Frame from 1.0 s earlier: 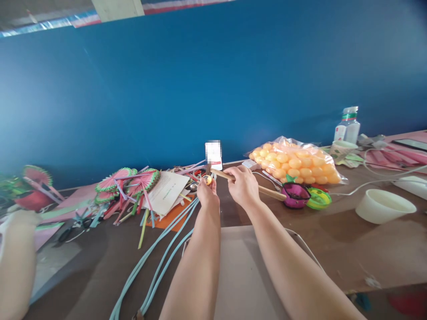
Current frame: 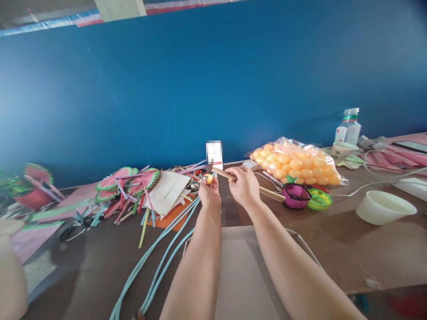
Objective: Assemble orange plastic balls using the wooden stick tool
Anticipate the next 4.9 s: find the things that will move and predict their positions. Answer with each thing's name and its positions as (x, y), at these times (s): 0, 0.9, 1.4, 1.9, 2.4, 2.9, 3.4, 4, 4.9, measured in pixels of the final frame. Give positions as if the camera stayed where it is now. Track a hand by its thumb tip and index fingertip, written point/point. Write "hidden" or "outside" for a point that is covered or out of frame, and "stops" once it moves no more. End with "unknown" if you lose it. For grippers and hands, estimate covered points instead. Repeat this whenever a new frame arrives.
wooden-handled hammer: (246, 182) (247, 185) (254, 190) (252, 201) stops
orange plastic ball: (209, 180) (209, 181) (209, 180) (212, 178) (220, 180) (222, 181) stops
bundle of light blue rods: (163, 246) (162, 247) (163, 246) (163, 245) (168, 241) (166, 241) (171, 232) (167, 239) (172, 234)
left hand: (203, 179)/(205, 178) (203, 179)/(204, 179) (201, 179)/(204, 178) (206, 179)/(207, 177) (216, 176)/(217, 174) (219, 176)/(219, 175) (215, 179)/(216, 179) stops
right hand: (234, 178)/(226, 171) (233, 181)/(224, 175) (238, 183)/(233, 177) (236, 192)/(233, 187) (227, 178)/(225, 172) (223, 184)/(221, 174) (229, 174)/(228, 167) (296, 190)/(298, 194) (302, 196)/(297, 198)

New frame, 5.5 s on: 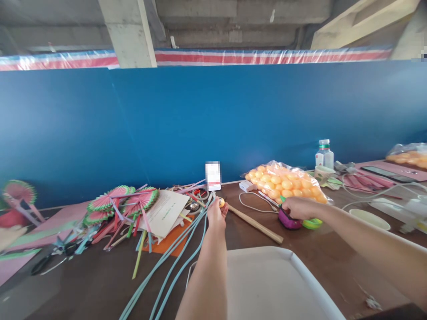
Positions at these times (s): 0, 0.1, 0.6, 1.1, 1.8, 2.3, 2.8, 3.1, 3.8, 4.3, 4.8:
bundle of light blue rods: (169, 260) (169, 261) (164, 266) (159, 272) stops
right hand: (297, 217)/(294, 217) (295, 215)/(294, 217) (246, 184)/(248, 184) (225, 197)/(226, 197) (226, 199)/(223, 196) (226, 198)/(225, 195) (226, 194)/(226, 195) (228, 193)/(228, 193) (228, 197)/(230, 194) stops

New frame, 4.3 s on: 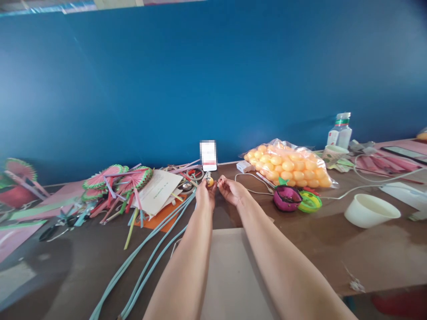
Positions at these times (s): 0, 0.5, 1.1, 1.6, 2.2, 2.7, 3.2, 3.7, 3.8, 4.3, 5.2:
left hand: (205, 179)/(207, 178) (207, 179)/(207, 177) (206, 179)/(208, 179) (207, 178)/(209, 177) (211, 174)/(210, 176) stops

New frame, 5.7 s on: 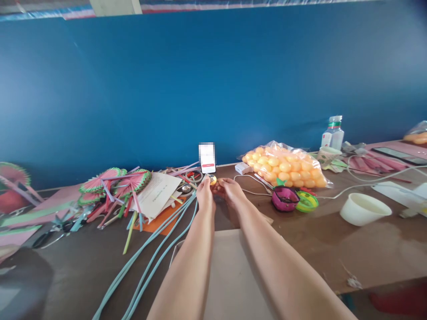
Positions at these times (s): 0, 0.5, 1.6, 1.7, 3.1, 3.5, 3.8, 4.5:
wooden-handled hammer: (268, 220) (268, 220) (243, 199) (240, 192) stops
orange plastic ball: (213, 180) (215, 183) (205, 186) (205, 185) (202, 183) stops
bundle of light blue rods: (150, 246) (152, 245) (149, 249) (147, 254) (146, 254) (146, 252) (146, 249) (147, 249)
left hand: (209, 175)/(212, 178) (211, 175)/(212, 178) (199, 181)/(201, 182) (199, 181)/(201, 182) (196, 181)/(196, 180) stops
right hand: (217, 179)/(218, 181) (215, 178)/(215, 182) (224, 188)/(223, 183) (223, 182)/(220, 175) (220, 184)/(215, 178) (221, 183)/(216, 177) (222, 181)/(217, 173) (219, 184)/(214, 178)

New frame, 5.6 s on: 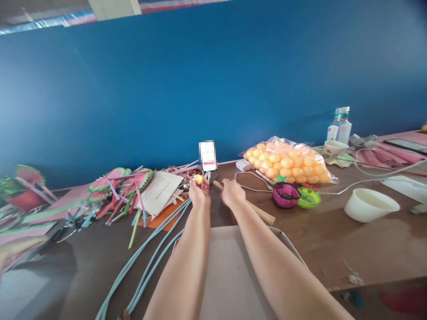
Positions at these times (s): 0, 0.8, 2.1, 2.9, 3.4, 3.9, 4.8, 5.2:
orange plastic ball: (198, 179) (203, 181) (197, 182) (205, 182) stops
bundle of light blue rods: (150, 244) (150, 244) (149, 243) (155, 242) (158, 240) (159, 236) (152, 248) (151, 247)
left hand: (192, 180)/(196, 178) (197, 179)/(197, 179) (192, 179)/(193, 180) (200, 178)/(200, 180) stops
right hand: (224, 190)/(221, 184) (223, 183)/(220, 173) (223, 190)/(220, 185) unknown

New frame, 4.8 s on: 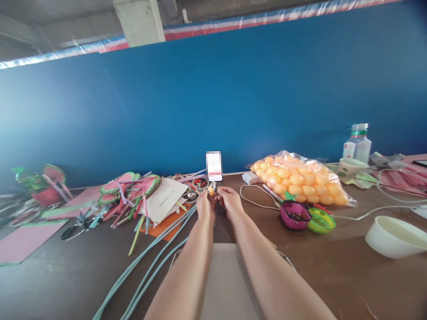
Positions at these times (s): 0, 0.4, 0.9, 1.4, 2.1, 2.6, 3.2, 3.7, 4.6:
left hand: (206, 190)/(207, 189) (208, 189)/(209, 186) (209, 187)/(208, 182) (210, 185)/(210, 182) stops

